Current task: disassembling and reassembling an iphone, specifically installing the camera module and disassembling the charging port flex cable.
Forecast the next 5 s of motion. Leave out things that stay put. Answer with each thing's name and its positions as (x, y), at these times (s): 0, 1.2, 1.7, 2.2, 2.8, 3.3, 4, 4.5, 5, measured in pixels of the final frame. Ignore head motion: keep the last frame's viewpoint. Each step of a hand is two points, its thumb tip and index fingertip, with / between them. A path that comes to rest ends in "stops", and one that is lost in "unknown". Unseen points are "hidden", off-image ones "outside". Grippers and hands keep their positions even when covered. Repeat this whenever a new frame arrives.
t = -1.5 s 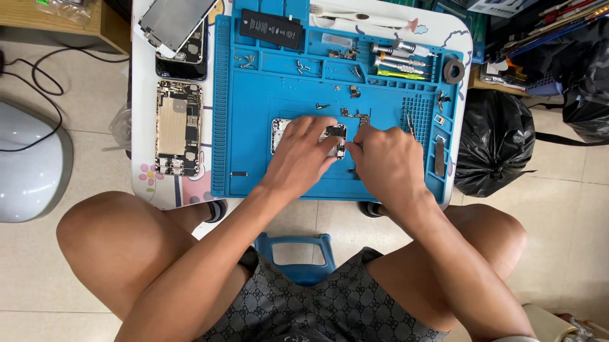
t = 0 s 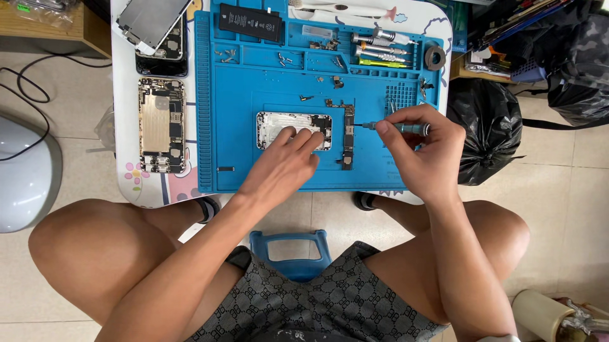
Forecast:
teal precision screwdriver: (398, 127) (382, 128) (378, 128) (376, 128) (382, 132) (383, 131) (355, 152) (360, 143) (357, 126)
small black rectangular phone component: (226, 169) (226, 169) (226, 169) (226, 169) (231, 170) (251, 152) (310, 145) (325, 134) (326, 135)
right hand: (382, 122)/(386, 122) (387, 110)/(371, 127) (378, 112)/(372, 127) (377, 110)/(372, 126) (381, 116)/(376, 129) (385, 115)/(374, 129) (323, 156)/(320, 147) (335, 144)/(328, 132) (336, 135)/(331, 132)

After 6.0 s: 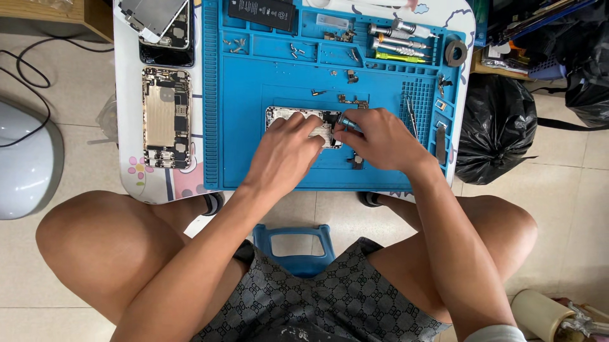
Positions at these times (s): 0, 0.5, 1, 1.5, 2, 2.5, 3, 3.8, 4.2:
teal precision screwdriver: (350, 125) (347, 124) (344, 124) (355, 117) (352, 119) (351, 117) (352, 114) (352, 112) (359, 109)
left hand: (317, 144)/(313, 150) (312, 146)/(315, 151) (310, 146)/(327, 148) (307, 148)/(327, 147) (305, 149)/(329, 146) (309, 159)/(326, 147) stops
right hand: (338, 132)/(343, 136) (339, 132)/(343, 132) (336, 133)/(339, 126) (346, 127)/(353, 127) (335, 132)/(348, 130) (340, 132)/(347, 126) (341, 134)/(346, 131) (338, 135)/(347, 131) (342, 123)/(349, 121)

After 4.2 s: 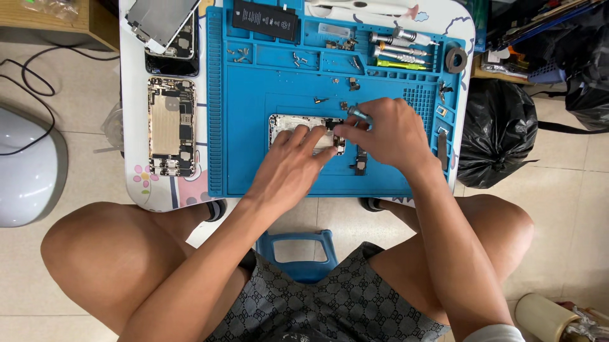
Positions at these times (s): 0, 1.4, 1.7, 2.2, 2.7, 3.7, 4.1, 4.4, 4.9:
teal precision screwdriver: (362, 116) (408, 150) (399, 150) (397, 162) (395, 171) (445, 119) (443, 102) (441, 89) (450, 120)
left hand: (310, 163)/(329, 153) (224, 178)/(226, 179) (222, 175)/(223, 182) (228, 186)/(228, 193) (228, 180)/(222, 183) (340, 149)/(352, 163) (331, 88)/(345, 98) (330, 81)/(353, 87) (344, 93)/(365, 102)
right hand: (345, 130)/(353, 128) (417, 139)/(390, 149) (409, 139)/(384, 150) (393, 152)/(375, 156) (391, 163)/(375, 166) (463, 111)/(433, 115) (435, 92)/(418, 97) (423, 79)/(401, 81) (426, 111)/(423, 108)

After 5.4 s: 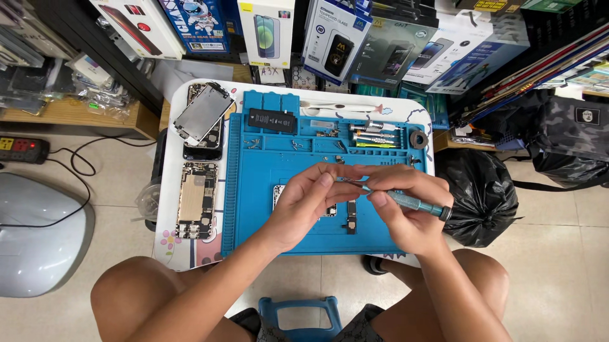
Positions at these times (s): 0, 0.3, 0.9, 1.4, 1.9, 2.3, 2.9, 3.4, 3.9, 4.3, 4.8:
teal precision screwdriver: (397, 197) (397, 202) (394, 205) (393, 205) (393, 201) (405, 190) (380, 198) (361, 207) (349, 213) stops
left hand: (329, 177)/(343, 179) (335, 182)/(348, 185) (334, 184)/(349, 185) (335, 185)/(349, 186) (337, 183)/(347, 184) (340, 187)/(349, 185) (311, 223)/(319, 210) (304, 219)/(321, 210) (306, 214)/(320, 215) stops
right hand: (372, 190)/(370, 189) (369, 193)/(368, 192) (365, 198)/(363, 194) (365, 198)/(363, 195) (365, 192)/(364, 189) (388, 185)/(381, 182) (369, 194)/(370, 193) (349, 208)/(353, 206) (338, 212)/(341, 210) stops

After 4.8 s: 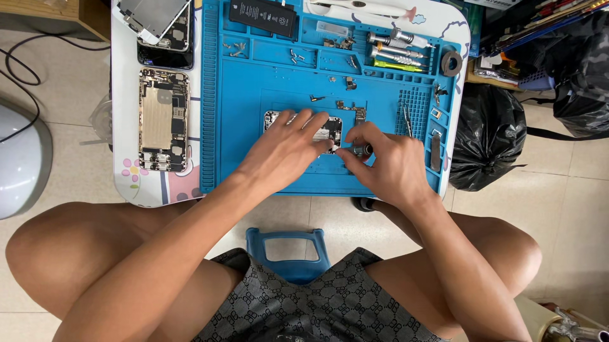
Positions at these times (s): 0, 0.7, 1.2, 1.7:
teal precision screwdriver: (360, 149) (342, 148) hidden hidden
right hand: (344, 150)/(349, 140) (339, 153)/(347, 151) (354, 157)/(356, 150) (352, 158)/(356, 151)

